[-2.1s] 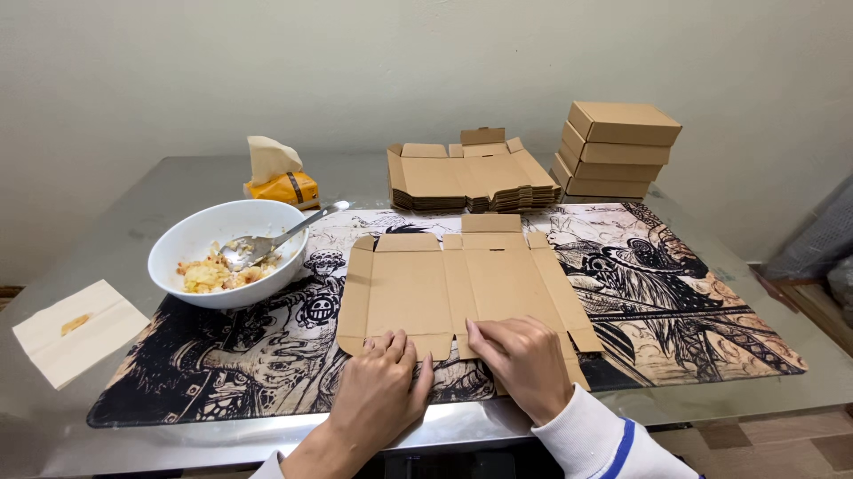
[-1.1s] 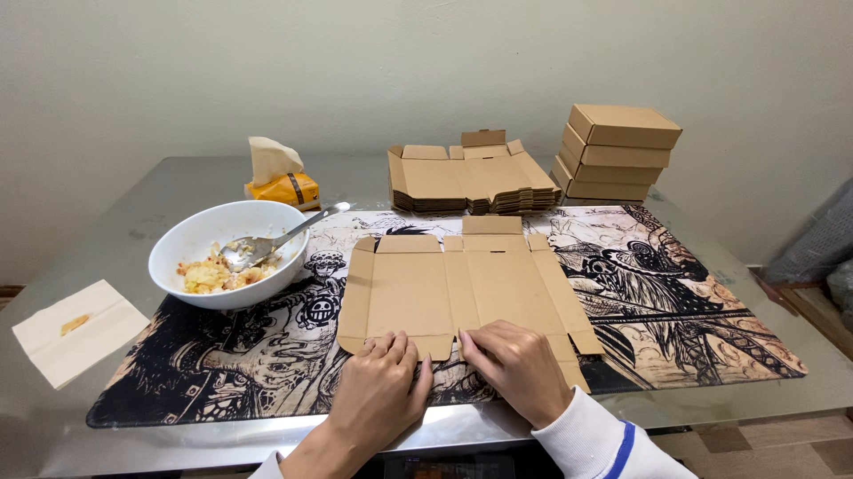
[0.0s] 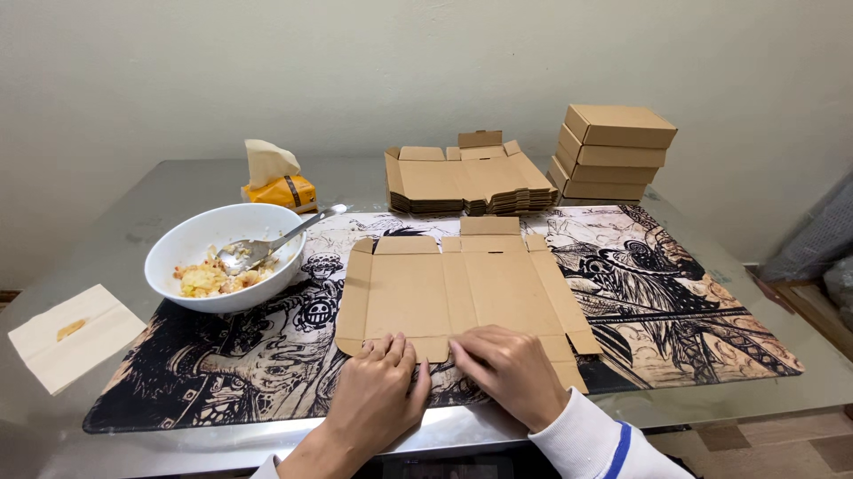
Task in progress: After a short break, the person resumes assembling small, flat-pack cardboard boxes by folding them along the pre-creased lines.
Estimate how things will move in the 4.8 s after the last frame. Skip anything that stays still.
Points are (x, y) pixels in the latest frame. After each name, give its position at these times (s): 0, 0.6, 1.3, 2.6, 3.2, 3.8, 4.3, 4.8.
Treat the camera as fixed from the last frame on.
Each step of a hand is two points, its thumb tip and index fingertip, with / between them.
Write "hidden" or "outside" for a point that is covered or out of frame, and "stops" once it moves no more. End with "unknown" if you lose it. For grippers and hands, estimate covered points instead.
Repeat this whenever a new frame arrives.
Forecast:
left hand: (425, 367)/(412, 344) (426, 364)/(415, 352) (425, 365)/(414, 355) (433, 371)/(438, 355) stops
right hand: (453, 349)/(453, 350) (443, 358)/(436, 343) (443, 356)/(437, 345) (452, 351)/(444, 334) stops

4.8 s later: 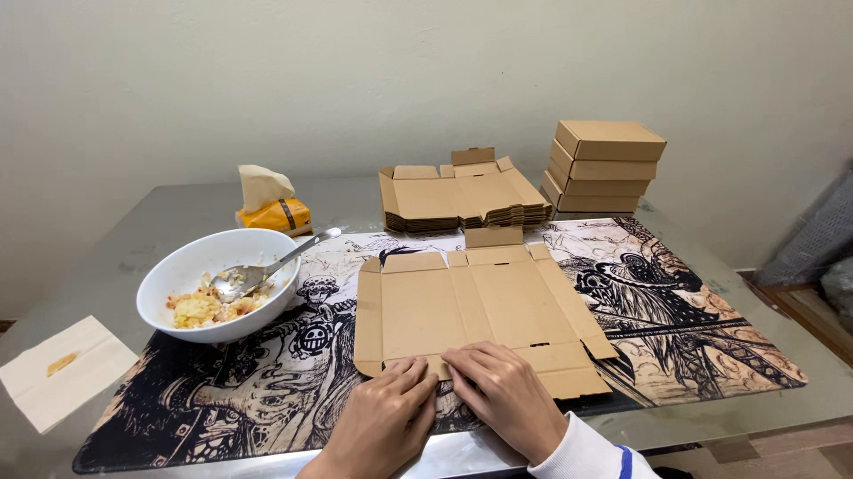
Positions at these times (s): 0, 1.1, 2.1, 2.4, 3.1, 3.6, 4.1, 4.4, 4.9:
flat brown cardboard box blank: (477, 306) (477, 306) (475, 310) (469, 316) (465, 320) (466, 334) (456, 336) stops
left hand: (435, 397)/(437, 378) (434, 398)/(437, 378) (427, 393)/(423, 358) (382, 354)/(377, 314) (376, 354)/(370, 355) (367, 350)/(365, 316) (365, 344)/(356, 329) (371, 346)/(354, 308) (374, 343)/(353, 309)
right hand: (451, 372)/(444, 361) (454, 371)/(445, 355) (441, 386)/(433, 368) (439, 393)/(433, 388) (457, 408)/(444, 357) (510, 396)/(489, 342) (519, 357)/(515, 315) stops

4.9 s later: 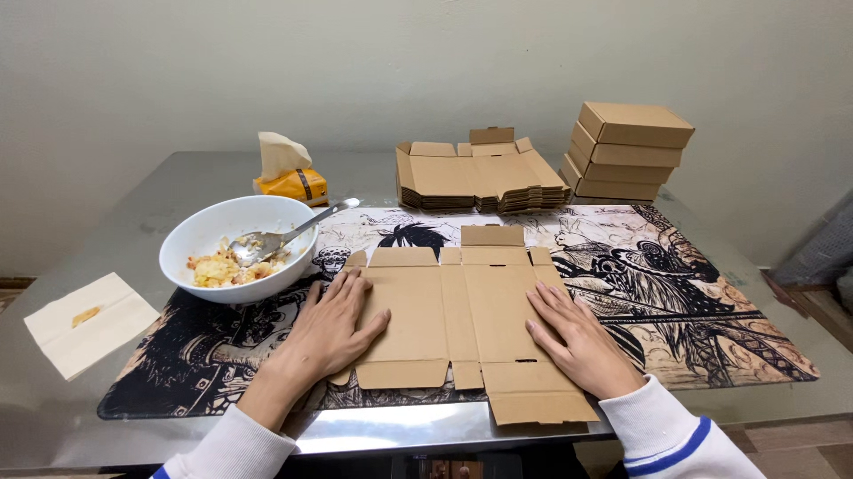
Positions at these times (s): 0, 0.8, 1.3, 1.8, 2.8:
flat brown cardboard box blank: (468, 311) (468, 311) (475, 313) (485, 315) (516, 294)
left hand: (388, 313)/(368, 279) (383, 312)/(369, 284) (313, 322)/(368, 299) (353, 300)/(389, 289) (383, 298)/(355, 239)
right hand: (530, 330)/(528, 295) (541, 320)/(541, 290) (592, 312)/(560, 299) (614, 308)/(586, 294) (644, 289)/(638, 274)

